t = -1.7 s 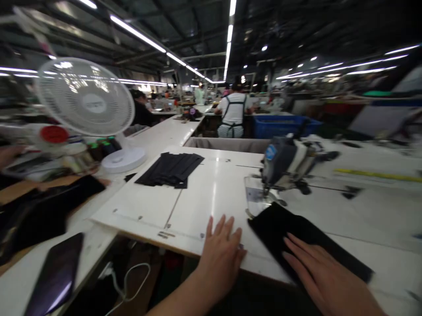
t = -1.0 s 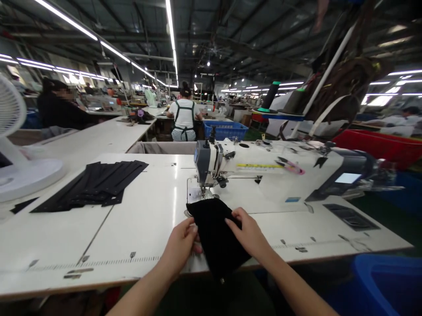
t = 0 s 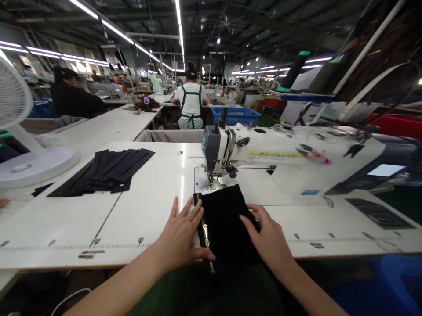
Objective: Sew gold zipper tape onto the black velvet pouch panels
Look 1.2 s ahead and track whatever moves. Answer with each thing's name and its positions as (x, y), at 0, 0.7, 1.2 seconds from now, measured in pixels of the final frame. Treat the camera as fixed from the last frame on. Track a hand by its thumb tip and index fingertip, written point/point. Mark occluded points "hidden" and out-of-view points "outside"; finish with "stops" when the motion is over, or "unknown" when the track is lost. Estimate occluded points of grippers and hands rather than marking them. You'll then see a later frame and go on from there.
black velvet pouch panel with gold zipper: (226, 226) (237, 221) (237, 218)
left hand: (217, 262)/(207, 208) (226, 248)/(215, 194) (226, 245)/(215, 196)
right hand: (246, 215)/(246, 207) (233, 205)/(227, 192) (217, 225)/(221, 218)

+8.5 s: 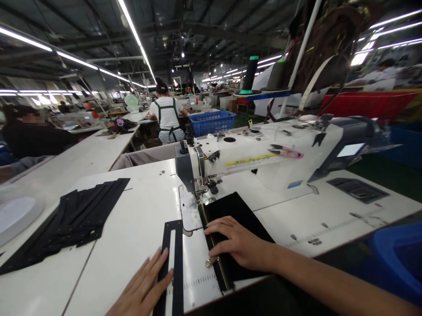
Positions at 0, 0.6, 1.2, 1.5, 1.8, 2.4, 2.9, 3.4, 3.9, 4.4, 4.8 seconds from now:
black velvet pouch panel with gold zipper: (232, 235) (232, 231) (235, 236) (236, 240) (235, 246) (234, 239) (237, 231) (237, 236) (240, 246) (234, 232) (234, 225)
black slotted zipper facing strip: (171, 268) (174, 266) (178, 264) (175, 258) (212, 256) (207, 250) (197, 235) (196, 242) (211, 255) (212, 242) (212, 236)
left hand: (155, 301)/(175, 273) (166, 270)/(176, 241) (162, 255)/(179, 236) (164, 237)/(176, 223) (195, 236)/(204, 226) (199, 233)/(207, 219) unknown
right hand: (225, 247)/(211, 258) (215, 266)/(207, 264) (222, 286)/(224, 282) (218, 235)/(207, 222) (217, 235)/(203, 220) (218, 235)/(205, 215) (219, 238)/(210, 211) (219, 235)/(209, 212) (219, 236)/(205, 217) (218, 226)/(202, 210) (214, 220)/(202, 209)

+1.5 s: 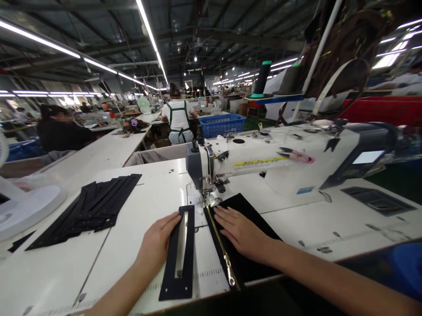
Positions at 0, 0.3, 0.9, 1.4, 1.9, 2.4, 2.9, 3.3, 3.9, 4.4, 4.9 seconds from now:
black velvet pouch panel with gold zipper: (241, 239) (240, 244) (239, 238) (243, 230) (243, 235) (244, 245) (240, 231) (239, 225) (237, 223) (237, 224) (238, 215)
black slotted zipper facing strip: (181, 250) (216, 252) (212, 247) (202, 231) (201, 238) (215, 252) (217, 240) (217, 234) (217, 232) (216, 232) (214, 224)
left hand: (172, 228)/(184, 217) (201, 231)/(210, 222) (205, 229)/(214, 216) unknown
right hand: (224, 232)/(213, 219) (222, 232)/(209, 216) (223, 232)/(211, 211) (224, 235)/(216, 209) (225, 232)/(216, 209) (224, 233)/(211, 213) (223, 223)/(209, 207) (220, 218)/(209, 206) (222, 217)/(209, 205) (220, 217)/(209, 202) (222, 244)/(215, 232)

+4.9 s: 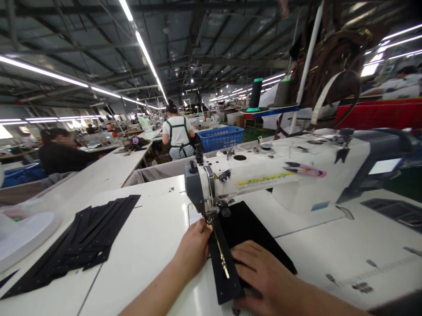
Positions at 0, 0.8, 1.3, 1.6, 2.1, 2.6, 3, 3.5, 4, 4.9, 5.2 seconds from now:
black velvet pouch panel with gold zipper: (247, 241) (247, 243) (244, 228) (241, 220) (239, 213) (237, 213) (240, 217) (237, 219) (239, 215) (236, 208) (236, 208)
black slotted zipper facing strip: (222, 253) (222, 250) (219, 237) (217, 227) (215, 223) (214, 227) (216, 229) (216, 227) (214, 225) (213, 219) (213, 219)
left hand: (205, 238)/(215, 232) (210, 244)/(221, 241) (211, 235)/(216, 230) (209, 232)/(215, 227) (207, 234)/(216, 229) (206, 241)/(213, 234) (213, 237)/(218, 235) (210, 245)/(219, 240) (213, 244)/(219, 244) (210, 231)/(215, 228) (210, 227)/(212, 230)
right hand: (232, 285)/(222, 267) (239, 291)/(234, 295) (230, 262)/(227, 267) (226, 250)/(224, 255) (217, 238)/(217, 235) (218, 224)/(216, 229) (221, 221)/(221, 225) (224, 240)/(218, 241) (226, 240)/(220, 246) (221, 225)/(218, 232) (221, 225)/(218, 232)

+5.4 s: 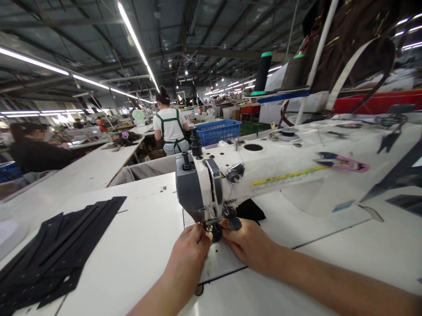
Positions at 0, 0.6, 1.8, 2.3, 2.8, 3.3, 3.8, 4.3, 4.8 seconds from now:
black velvet pouch panel with gold zipper: (243, 212) (244, 211) (250, 242) (254, 264) (269, 261) (264, 264) (259, 264) (262, 272) (259, 264)
black slotted zipper facing strip: (214, 228) (215, 229) (214, 247) (253, 246) (247, 229) (246, 221) (250, 218) (252, 220) (249, 216)
left hand: (210, 238)/(212, 242) (207, 238)/(211, 242) (199, 242)/(213, 254) outside/(291, 300) (228, 265)/(233, 260) (204, 235)/(209, 237) (212, 244)/(215, 241) (214, 244)/(217, 240) (212, 238)/(213, 241)
right hand: (225, 236)/(220, 245) (223, 237)/(218, 245) (231, 270)/(231, 270) unknown

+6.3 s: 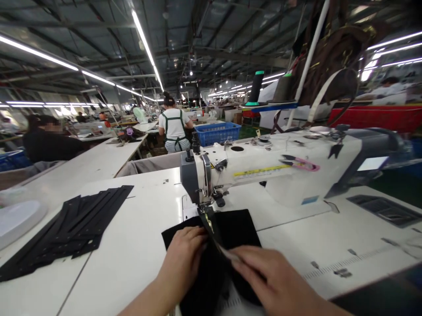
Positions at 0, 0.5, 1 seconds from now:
black velvet pouch panel with gold zipper: (216, 250) (221, 253) (241, 248)
black slotted zipper facing strip: (216, 237) (219, 222) (218, 253)
left hand: (202, 242)/(211, 240) (212, 224)/(215, 227) (202, 250)/(209, 257)
right hand: (240, 257)/(233, 267) (234, 241)/(225, 246) unknown

